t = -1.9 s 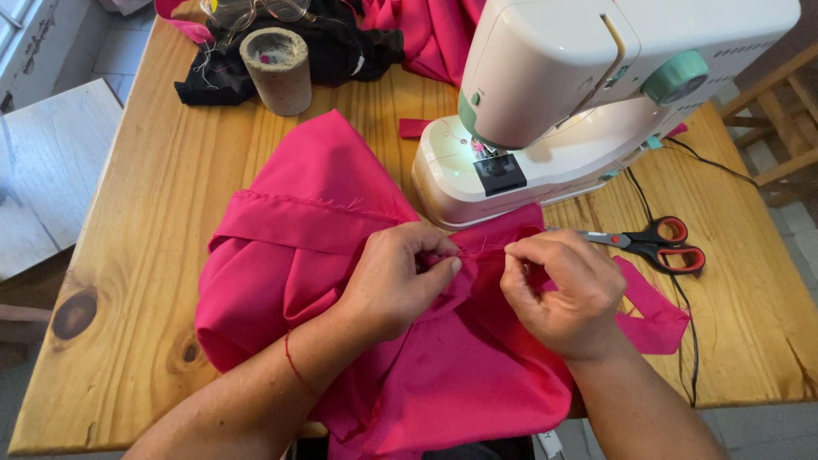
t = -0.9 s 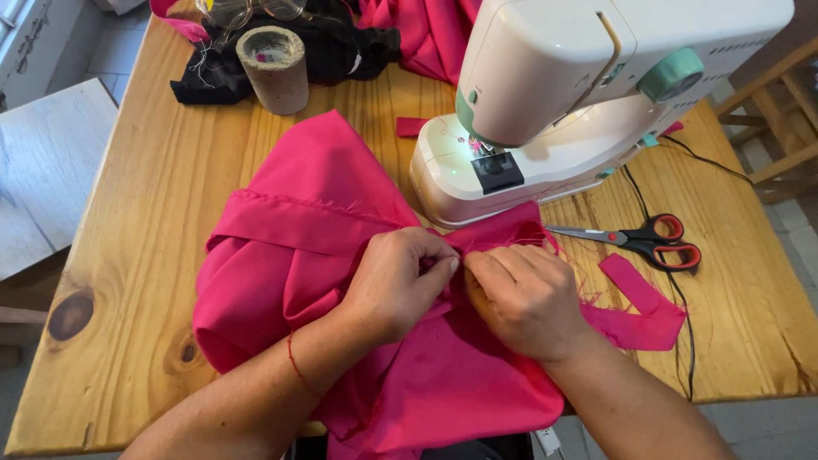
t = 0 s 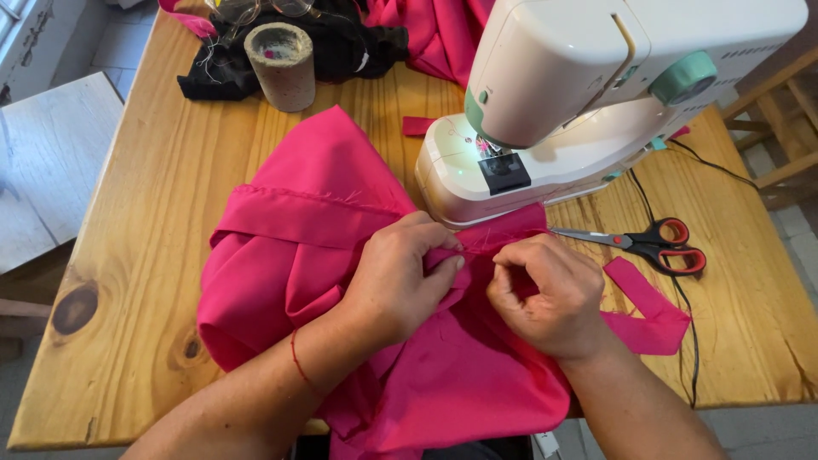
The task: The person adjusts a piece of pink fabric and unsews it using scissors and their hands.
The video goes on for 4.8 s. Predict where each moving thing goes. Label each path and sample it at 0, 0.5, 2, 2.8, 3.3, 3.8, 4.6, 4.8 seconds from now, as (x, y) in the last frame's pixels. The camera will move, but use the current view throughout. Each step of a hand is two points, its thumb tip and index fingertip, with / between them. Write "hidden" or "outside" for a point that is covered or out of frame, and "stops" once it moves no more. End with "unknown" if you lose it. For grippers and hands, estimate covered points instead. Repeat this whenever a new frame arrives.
left hand: (455, 262)/(455, 253) (457, 267)/(458, 261) (452, 261)/(453, 256) (460, 268)/(462, 255) (467, 275)/(455, 267) (464, 286)/(461, 279) (456, 269)/(461, 257) (439, 253)/(445, 246)
right hand: (496, 260)/(492, 264) (473, 258)/(474, 261) (459, 262)/(475, 259) (472, 260)/(486, 262) (480, 245)/(496, 255) (472, 284)/(487, 284) (465, 276)/(473, 252) (483, 260)/(484, 269)

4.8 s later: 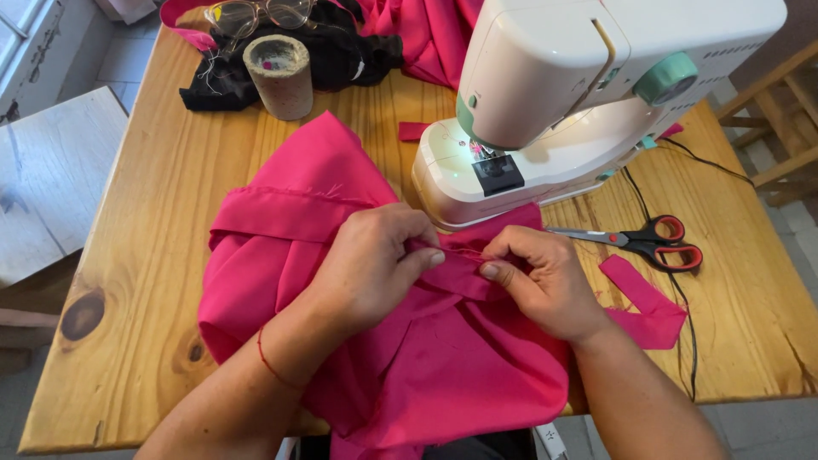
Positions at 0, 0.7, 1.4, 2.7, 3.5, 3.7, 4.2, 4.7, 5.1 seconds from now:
left hand: (434, 256)/(440, 249) (465, 259)/(464, 247) (455, 263)/(469, 264) (463, 252)/(448, 290) (468, 271)/(471, 285) (469, 272)/(476, 283) (472, 267)/(471, 283) (466, 262)/(458, 282) (468, 263)/(464, 281)
right hand: (477, 262)/(479, 271) (466, 267)/(454, 271) (492, 257)/(467, 238) (480, 259)/(484, 281) (478, 250)/(477, 277) (484, 248)/(474, 270) (490, 258)/(485, 249) (476, 275)/(481, 280) (476, 273)/(479, 277)

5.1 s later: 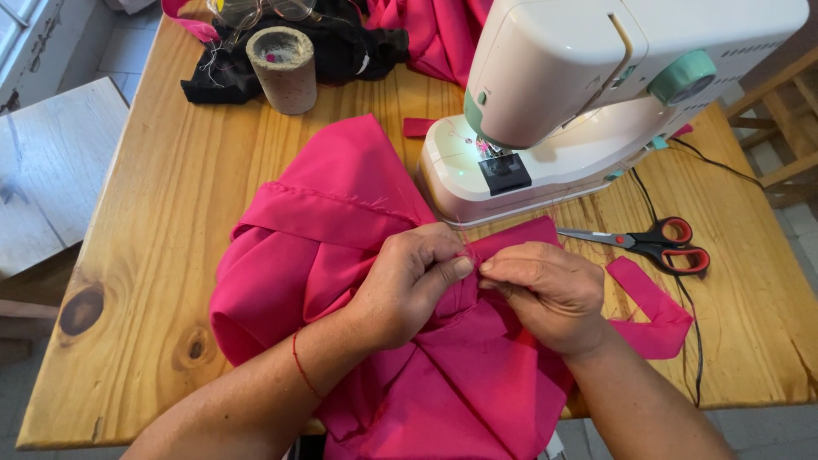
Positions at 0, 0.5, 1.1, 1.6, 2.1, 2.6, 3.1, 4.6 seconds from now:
left hand: (471, 260)/(467, 279) (471, 259)/(473, 275) (470, 260)/(474, 275) (471, 260)/(466, 277) (475, 270)/(463, 284) (471, 265)/(467, 281) (476, 270)/(471, 284) (453, 252)/(456, 244)
right hand: (479, 271)/(483, 275) (483, 272)/(484, 277) (491, 269)/(479, 277) (487, 268)/(488, 267) (471, 264)/(477, 276) (492, 262)/(492, 263) (477, 258)/(482, 271) (514, 275)/(521, 283)

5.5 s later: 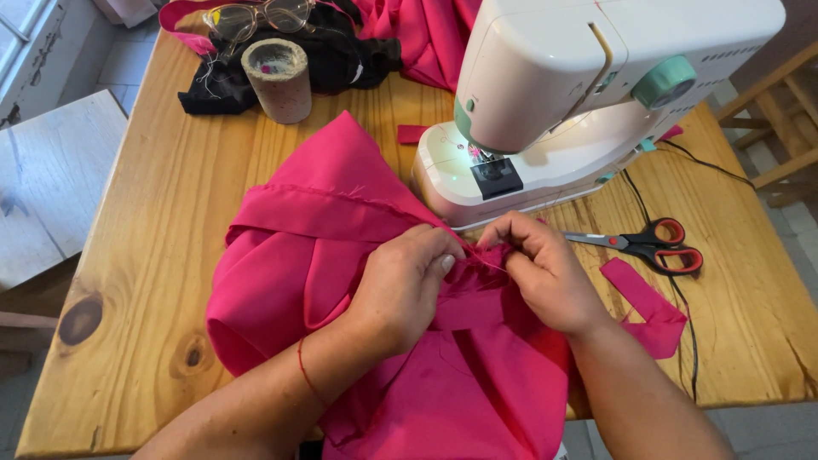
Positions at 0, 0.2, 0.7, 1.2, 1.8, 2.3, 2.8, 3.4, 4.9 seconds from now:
red and black scissors: (634, 243) (634, 243) (634, 243) (634, 243) (634, 243) (636, 247) (597, 274) (604, 279) (591, 282)
left hand: (453, 259)/(465, 262) (462, 270)/(470, 266) (457, 277)/(455, 271) (459, 278)/(464, 277) (458, 273)/(462, 267) (462, 277)/(463, 279) (462, 272)/(463, 272) (460, 275)/(462, 275) (454, 277)/(454, 279)
right hand: (510, 257)/(480, 248) (493, 259)/(469, 252) (474, 261)/(462, 259) (488, 249)/(487, 255) (504, 236)/(503, 231) (588, 246)/(577, 227) (508, 277)/(500, 282) (489, 274)/(505, 263) (502, 271)/(534, 276)

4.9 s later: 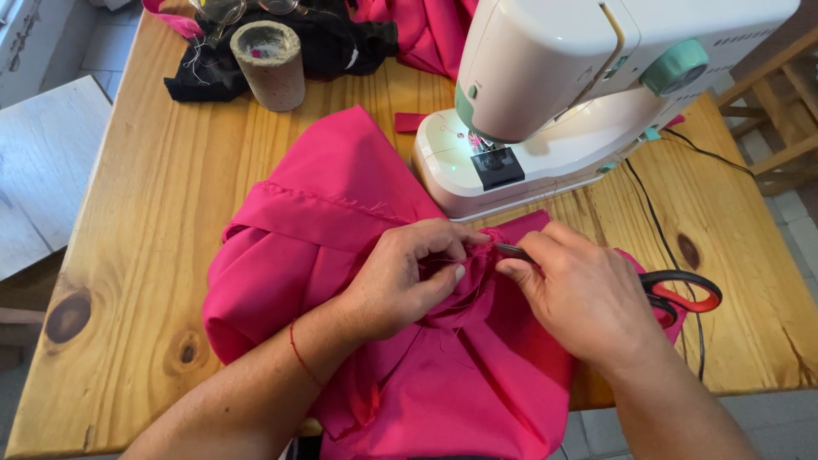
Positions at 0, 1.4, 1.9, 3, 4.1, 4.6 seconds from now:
red and black scissors: (594, 276) (603, 291) (597, 290) (600, 289) (561, 265) (545, 268)
left hand: (454, 272)/(454, 274) (456, 268)/(451, 272) (459, 269)/(455, 273) (459, 272)/(453, 275) (460, 272)/(459, 270) (474, 274)/(461, 273)
right hand: (502, 264)/(534, 269) (495, 268)/(499, 245) (506, 261)/(496, 247) (506, 262)/(517, 278) (486, 253)/(485, 266) (476, 261)/(474, 266)

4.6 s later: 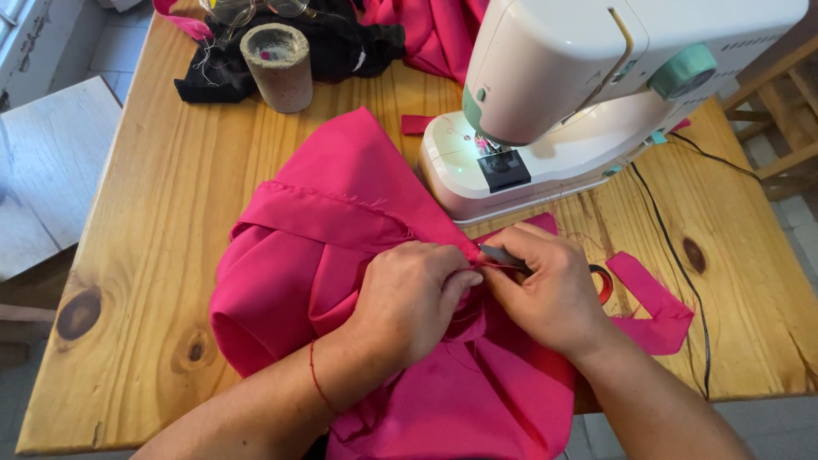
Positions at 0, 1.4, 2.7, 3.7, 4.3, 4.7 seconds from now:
red and black scissors: (547, 270) (597, 288) (601, 289) (638, 288) (625, 281) (562, 268)
left hand: (476, 276)/(464, 275) (464, 263)/(461, 271) (467, 267)/(464, 275) (459, 262)/(459, 272) (455, 258)/(457, 262) (460, 259)/(463, 254)
right hand: (479, 263)/(477, 267) (502, 270)/(496, 245) (517, 269)/(499, 263) (514, 294)/(550, 280) (529, 255)/(496, 217) (472, 256)/(473, 262)

